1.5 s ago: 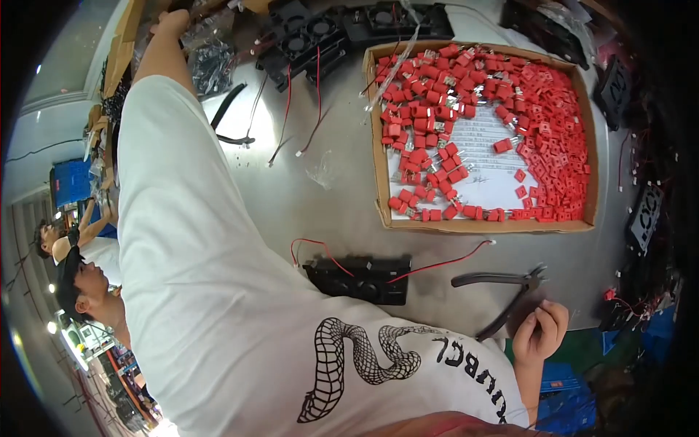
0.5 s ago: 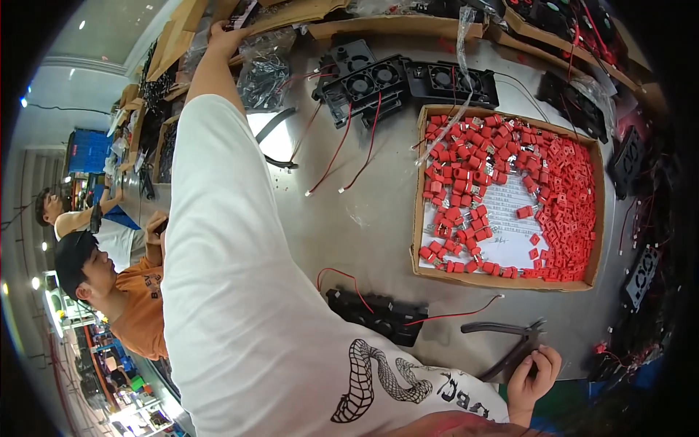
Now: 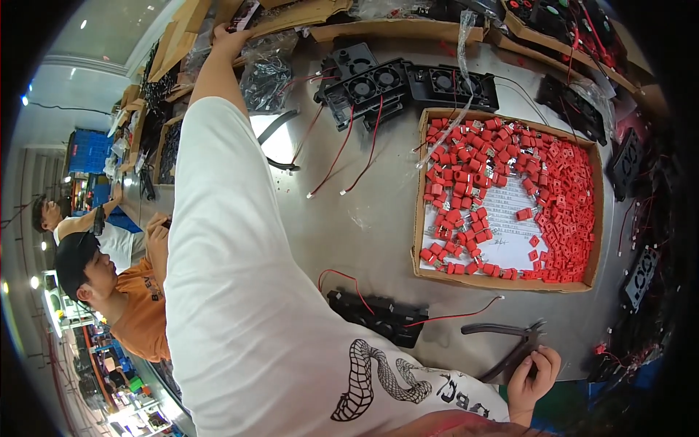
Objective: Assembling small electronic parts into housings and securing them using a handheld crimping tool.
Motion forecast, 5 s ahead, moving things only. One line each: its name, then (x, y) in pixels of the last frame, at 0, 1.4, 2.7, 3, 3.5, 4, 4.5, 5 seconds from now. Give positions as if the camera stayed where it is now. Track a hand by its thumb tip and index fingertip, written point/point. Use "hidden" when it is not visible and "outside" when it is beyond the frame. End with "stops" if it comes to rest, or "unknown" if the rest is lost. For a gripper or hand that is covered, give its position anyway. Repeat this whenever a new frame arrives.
black fan housing with wires: (378, 318) (378, 318) (369, 302) (372, 285) (393, 325) (393, 313) (400, 338) (416, 330)
red switch with metal pins: hidden hidden hidden hidden hidden (493, 335) (471, 340) (443, 334)
left hand: (251, 30)/(226, 22) (254, 33)/(234, 23) (361, 323)/(374, 290) (375, 320)/(380, 286) (357, 363)/(404, 322) (383, 378)/(402, 314) (397, 373)/(404, 348) (418, 377)/(418, 335)
right hand: (531, 360)/(533, 355) (530, 362)/(533, 356) (529, 356)/(532, 355) (542, 333)/(547, 328) (535, 195)/(531, 175) (492, 337)/(492, 313) (465, 340)/(462, 332) (449, 344)/(467, 344)

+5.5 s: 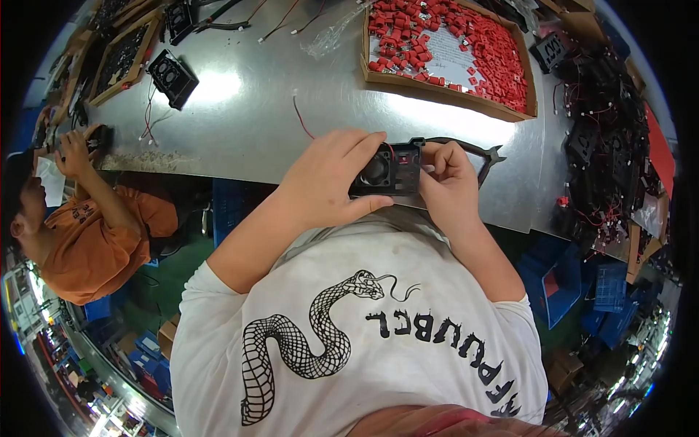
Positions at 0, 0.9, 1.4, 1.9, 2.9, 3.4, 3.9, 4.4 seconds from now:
black fan housing with wires: (374, 170) (377, 167) (369, 174) (368, 178) (383, 178) (384, 179) (363, 167) (406, 168)
dark metal pliers: (481, 161) (481, 161) (481, 161) (481, 161) (481, 161) (481, 161) (472, 154) (462, 158)
red switch with metal pins: (403, 158) (402, 155) (398, 163) (392, 168) (405, 169) hidden hidden hidden
red square cap: hidden hidden hidden hidden hidden (408, 166) (382, 155) (428, 160)
left hand: (384, 201)/(379, 134) (389, 202)/(380, 137) (381, 204)/(376, 143) (374, 203)/(374, 151) (388, 205)/(385, 152) (396, 209)/(386, 152) (375, 197)/(362, 144) (409, 195)/(409, 147)
right hand: (411, 170)/(435, 170) (408, 169)/(431, 162) (405, 173)/(430, 159) (412, 176)/(408, 155) (480, 78)/(474, 69) (422, 174)/(416, 163) (452, 221)/(439, 151) (558, 172)/(501, 159)

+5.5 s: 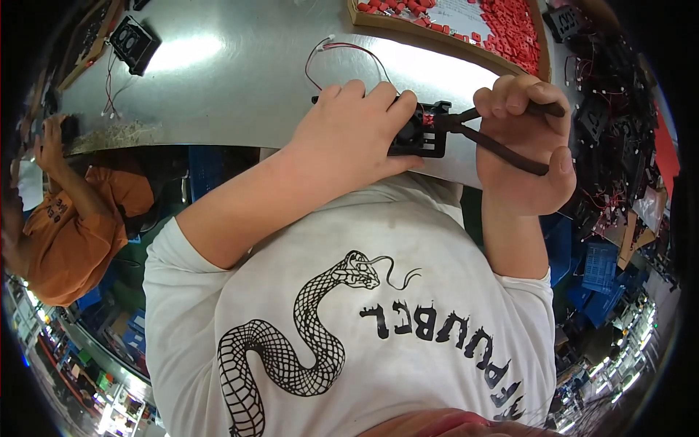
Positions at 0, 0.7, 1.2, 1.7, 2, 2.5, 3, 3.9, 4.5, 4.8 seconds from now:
black fan housing with wires: (404, 129) (406, 131) (401, 157) (401, 134) (403, 138) (404, 139) (406, 143) (407, 135) (407, 137) (387, 125)
dark metal pliers: (476, 127) (476, 131) (497, 148) (469, 138) (466, 135) (470, 140) (483, 140) (483, 157) (473, 155) (490, 147)
red square cap: (428, 119) (429, 121) (425, 121) (422, 122) (423, 124) (425, 128) (428, 132) (428, 126) (428, 127) (410, 115)
left hand: (409, 162)/(401, 107) (409, 162)/(402, 107) (391, 170)/(417, 122) (404, 165)/(395, 111) (406, 165)/(396, 112) (406, 166)/(403, 114) (403, 170)/(411, 113) (409, 166)/(406, 109) (404, 168)/(408, 111) (383, 153)/(386, 93)
right hand: (574, 176)/(534, 88) (576, 187)/(539, 100) (561, 168)/(484, 146) (556, 247)/(522, 107) (550, 235)/(511, 97) (540, 210)/(502, 117) (574, 210)/(549, 106) (545, 279)/(551, 172) (544, 238)/(537, 168) (533, 237)/(541, 179)

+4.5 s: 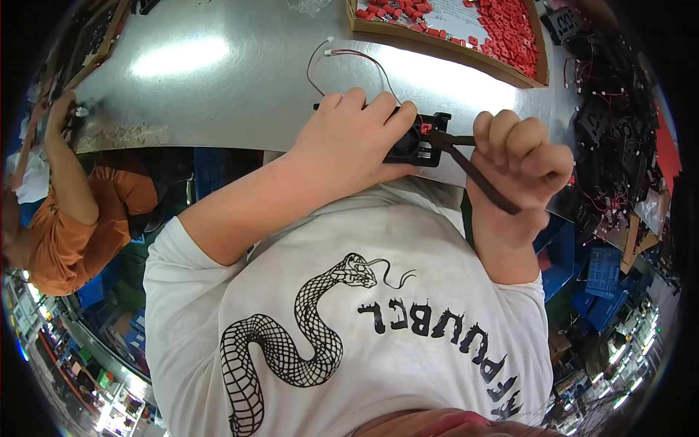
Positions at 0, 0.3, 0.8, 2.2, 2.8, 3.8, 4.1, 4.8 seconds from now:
black fan housing with wires: (404, 139) (385, 126) (118, 79) stops
black fan housing with wires: hidden hidden hidden (335, 89) (351, 189) (360, 138) (350, 128) (358, 133)
dark metal pliers: (465, 153) (486, 144) (481, 108) stops
red square cap: (426, 129) (409, 118) hidden hidden hidden hidden hidden hidden
left hand: (403, 169)/(406, 113) (382, 155)/(385, 96) (216, 90)/(177, 55) (389, 136)/(306, 28) (347, 194)/(382, 166) (378, 179)/(367, 94) (376, 175)/(361, 84) (378, 179)/(371, 95)
right hand: (538, 234)/(530, 165) (527, 234)/(536, 176) (522, 53)/(541, 37) (371, 175)/(367, 93) outside (406, 140)/(425, 120) (399, 146)/(419, 125) (391, 133)/(422, 127)

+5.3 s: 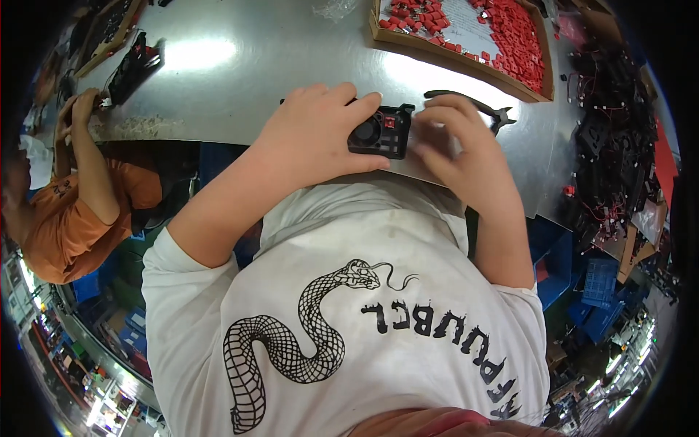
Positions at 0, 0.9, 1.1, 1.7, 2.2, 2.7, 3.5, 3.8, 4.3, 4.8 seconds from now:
black fan housing with wires: (366, 131) (380, 128) (381, 128) (392, 138) (393, 139) (378, 144) (412, 145) stops
dark metal pliers: (489, 117) (489, 117) (489, 117) (489, 117) (489, 117) (489, 160) (498, 138) (504, 154) (497, 146) (485, 143)
red square cap: hidden hidden hidden hidden hidden (400, 134) (431, 136) (434, 139) (432, 133) (431, 132)
left hand: (377, 159)/(374, 101) (393, 160)/(383, 99) (394, 159)/(383, 99) (400, 164)/(396, 105) (397, 164)/(395, 106) (386, 171)/(383, 111) (410, 174)/(413, 124) (411, 179)/(416, 125) (411, 176)/(414, 122) (411, 173)/(413, 119)
right hand: (423, 146)/(421, 115) (470, 23)/(474, 17) (472, 27)/(473, 18) (422, 134)/(412, 115) (431, 149)/(415, 116) (452, 200)/(451, 161) (559, 180)/(503, 141) (561, 222)/(526, 179) (578, 200)/(495, 162) (579, 243)/(500, 147)

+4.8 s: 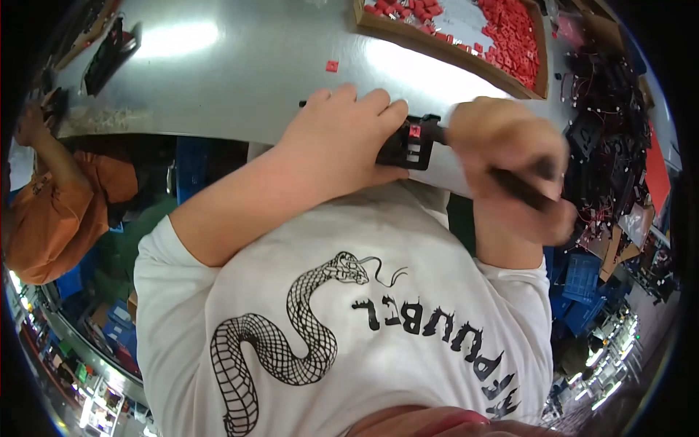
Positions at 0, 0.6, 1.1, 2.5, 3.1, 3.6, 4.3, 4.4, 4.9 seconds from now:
black fan housing with wires: (395, 141) (398, 147) (393, 165) (395, 150) (401, 150) (401, 149) (400, 146) (400, 146) (366, 161)
dark metal pliers: (475, 151) (466, 155) (489, 179) (476, 151) (474, 153) (473, 150) (466, 170) (465, 166) (500, 172)
red square cap: (415, 131) (416, 136) hidden hidden (420, 141) (420, 140) (419, 137) (419, 138) (387, 151)
left hand: (392, 173)/(397, 117) (391, 178)/(398, 114) (392, 177)/(409, 133) (395, 169)/(409, 126) (395, 173)/(403, 121) (396, 173)/(402, 119) (397, 173)/(401, 118) (397, 173)/(402, 118) (358, 182)/(359, 126)
right hand: (569, 264)/(492, 157) (571, 237)/(529, 131) (550, 220)/(454, 211) (548, 182)/(441, 152) (579, 240)/(544, 124) (582, 230)/(542, 112) (545, 293)/(542, 186) (550, 276)/(535, 173) (537, 266)/(545, 194)

